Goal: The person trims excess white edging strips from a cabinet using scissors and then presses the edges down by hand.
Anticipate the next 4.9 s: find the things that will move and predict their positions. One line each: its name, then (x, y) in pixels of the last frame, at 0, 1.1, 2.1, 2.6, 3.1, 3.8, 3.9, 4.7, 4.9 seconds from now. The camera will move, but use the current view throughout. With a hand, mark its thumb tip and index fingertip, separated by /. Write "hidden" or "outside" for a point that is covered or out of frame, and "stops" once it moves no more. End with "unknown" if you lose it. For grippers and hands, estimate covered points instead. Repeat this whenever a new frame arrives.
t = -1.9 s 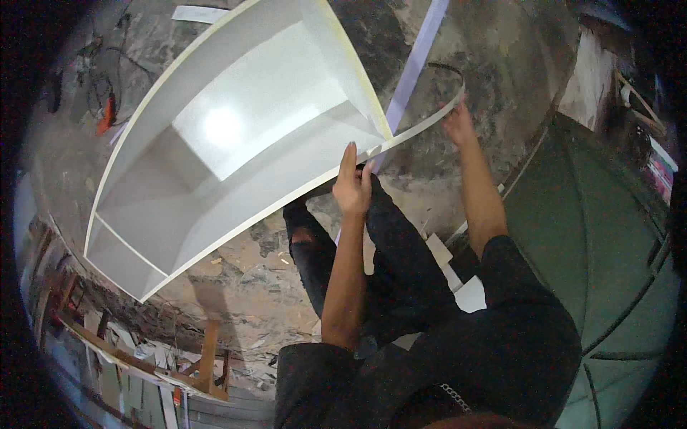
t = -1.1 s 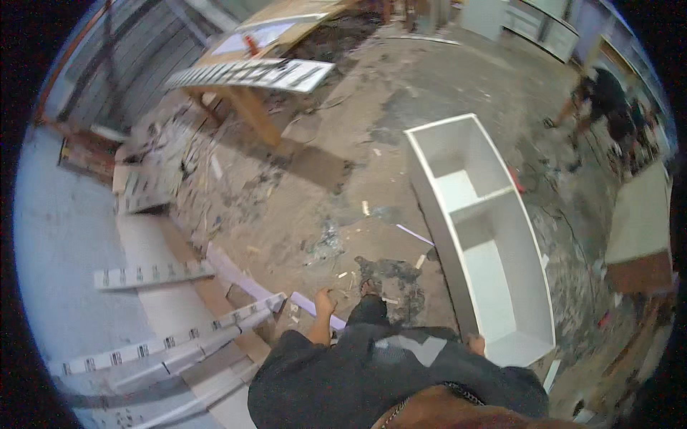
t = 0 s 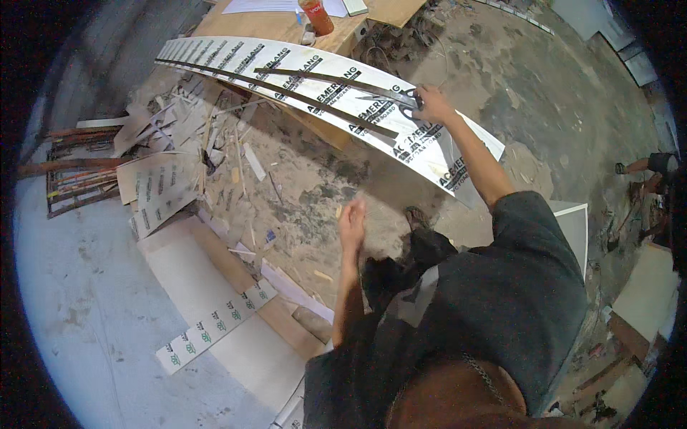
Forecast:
large black-handled scissors: (401, 99) (436, 288) outside (487, 421) (471, 412) (487, 396) (490, 397) (486, 394) (478, 400)
left hand: (361, 206)/(360, 201) (412, 105)/(418, 81) (499, 293)/(496, 285) outside (496, 417)/(497, 418) (500, 402)/(499, 401) (501, 403)/(499, 402) (499, 403)/(499, 403) (504, 411)/(505, 410)
right hand: (414, 114)/(416, 94) (416, 287)/(420, 292) outside/(471, 422) (490, 422)/(492, 413) (476, 419)/(471, 410) (485, 400)/(489, 398) (487, 401)/(492, 399) (485, 397)/(487, 396) (481, 402)/(478, 399)

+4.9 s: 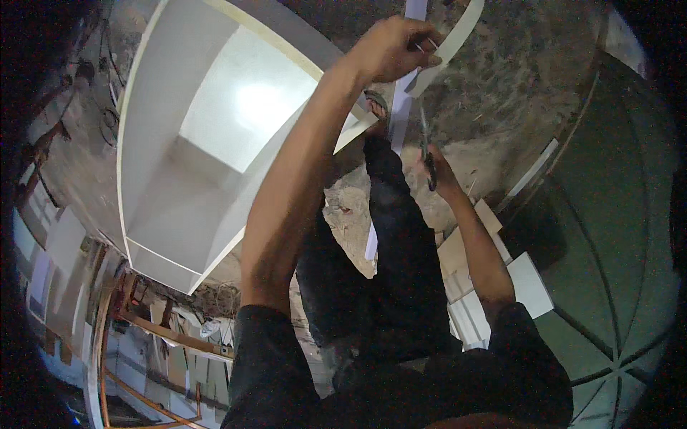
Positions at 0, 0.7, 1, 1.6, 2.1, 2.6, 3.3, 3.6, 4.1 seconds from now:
large black-handled scissors: (426, 148) (563, 361) (578, 364) hidden hidden hidden hidden hidden hidden
white edging strip: (459, 34) (511, 348) hidden hidden hidden hidden hidden hidden hidden
left hand: (438, 62)/(439, 43) (413, 328)/(419, 311) unknown
right hand: (421, 159)/(418, 154) (506, 368)/(521, 335) (510, 395)/(517, 350) unknown

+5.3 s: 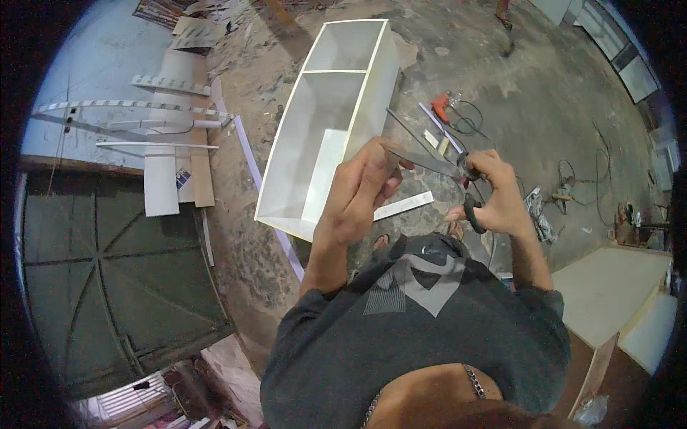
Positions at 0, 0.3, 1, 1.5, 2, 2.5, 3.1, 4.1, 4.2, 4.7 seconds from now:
large black-handled scissors: (451, 172) (444, 178) (458, 156) (449, 171) (445, 177) (451, 185) (459, 176) (500, 128) (508, 120) (485, 58)
white edging strip: (389, 156) (388, 162) (389, 153) (396, 144) (399, 155) (364, 185) (393, 169) (397, 130) (404, 122) (419, 73)
left hand: (380, 150)/(401, 157) (393, 170)/(398, 165) (398, 155)/(404, 165) (401, 154)/(405, 149) (407, 178)/(415, 171) (412, 186)/(418, 178) (408, 181)/(408, 173) (416, 126)/(415, 117) (421, 119)/(419, 110) (461, 75)/(460, 51)
right hand: (448, 217)/(468, 170) (443, 224)/(461, 172) (446, 193)/(467, 187) (441, 217)/(463, 173) (443, 224)/(465, 177) (452, 215)/(476, 188) (447, 229)/(471, 184) (512, 147)/(474, 132) (510, 137)/(480, 125) (463, 64)/(470, 59)

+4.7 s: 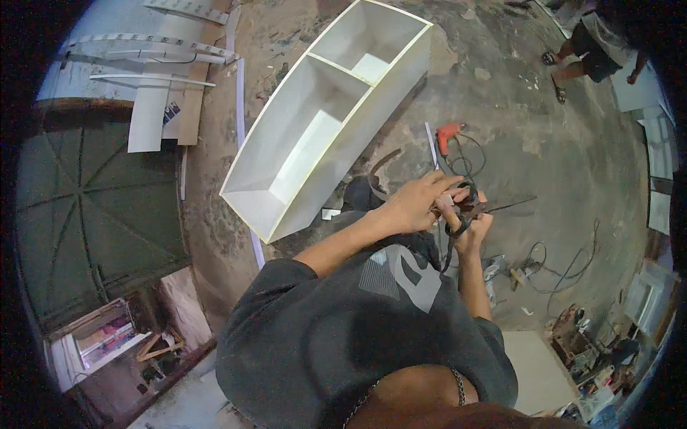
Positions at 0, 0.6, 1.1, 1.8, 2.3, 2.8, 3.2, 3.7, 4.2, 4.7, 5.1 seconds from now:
large black-handled scissors: (474, 210) (464, 58) (422, 29) (370, 32) (355, 14) (404, 9) (425, 21) (440, 24) (472, 37) (502, 81) (470, 5)
white edging strip: (382, 189) (407, 76) (348, 16) (312, 21) (303, 11) outside outside outside outside outside outside
left hand: (433, 209)/(457, 175) (408, 76)/(412, 74) (356, 12)/(357, 11) (327, 16)/(326, 9) (318, 5)/(319, 1) outside outside outside outside outside outside
right hand: (441, 203)/(458, 198) (432, 66)/(442, 67) (401, 45)/(413, 49) (372, 57)/(383, 26) (362, 33)/(367, 6) (407, 22)/(422, 8) (429, 31)/(451, 26) (445, 34)/(462, 28) (467, 38)/(489, 50) (501, 74)/(484, 84) (453, 7)/(463, 10)

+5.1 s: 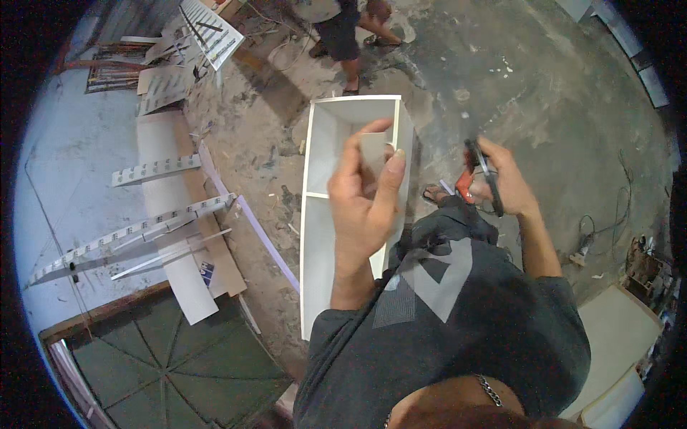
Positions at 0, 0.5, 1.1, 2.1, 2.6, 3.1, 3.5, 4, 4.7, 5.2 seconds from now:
large black-handled scissors: (477, 161) (449, 186) (536, 145) (378, 191) (359, 230) (352, 242) (373, 206) (387, 203) (379, 242) (378, 254)
white edging strip: (374, 156) (377, 163) (413, 123) (285, 183) (285, 234) (296, 243) (321, 202) (334, 200) (331, 234) (317, 241)
left hand: (395, 158)/(375, 125) (420, 172)/(407, 123) (445, 119)/(423, 85) (300, 193)/(274, 155) (297, 244)/(272, 212) (301, 251)/(281, 229) (323, 213)/(311, 194) (336, 208)/(327, 190) (329, 237)/(320, 218) (337, 247)/(325, 226)
right hand: (464, 192)/(469, 164) (508, 209)/(450, 234) (521, 177)/(500, 161) (358, 238)/(372, 196) (347, 281)/(364, 237) (349, 294)/(366, 251) (375, 256)/(386, 243) (386, 255)/(394, 241) (382, 282)/(402, 239) (404, 276)/(413, 251)

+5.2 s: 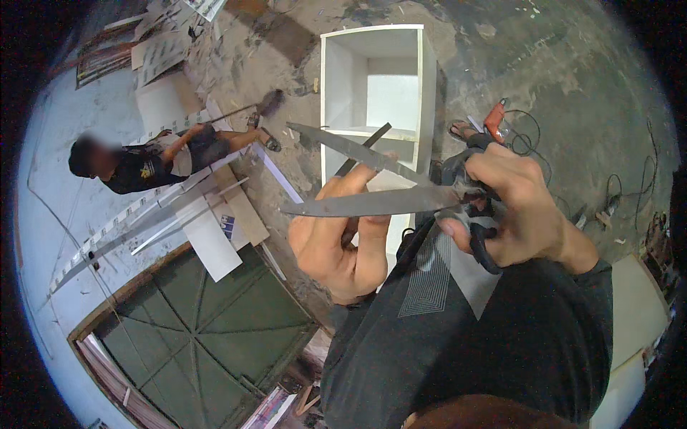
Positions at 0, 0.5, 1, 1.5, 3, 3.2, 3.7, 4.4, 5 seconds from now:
large black-handled scissors: (432, 196) (436, 192) (437, 188) (531, 153) (532, 89) (463, 86) (389, 156) (414, 107) (457, 131)
white edging strip: (360, 182) (362, 176) (362, 171) (489, 110) (303, 144) (321, 189) (319, 195) (365, 130) (376, 133)
left hand: (388, 189)/(369, 161) (389, 188)/(372, 154) (389, 180)/(380, 147) (481, 116)/(489, 81) (310, 142)/(300, 119) (314, 157)/(305, 137) (243, 209)/(255, 183) (334, 131)/(330, 135) (342, 124)/(333, 132)
right hand: (462, 225)/(476, 195) (467, 211)/(479, 192) (465, 206)/(479, 189) (514, 159)/(534, 168) (529, 71)/(528, 81) (488, 87)/(467, 113) (383, 198)/(386, 177) (422, 120)/(425, 115) (454, 146)/(459, 140)

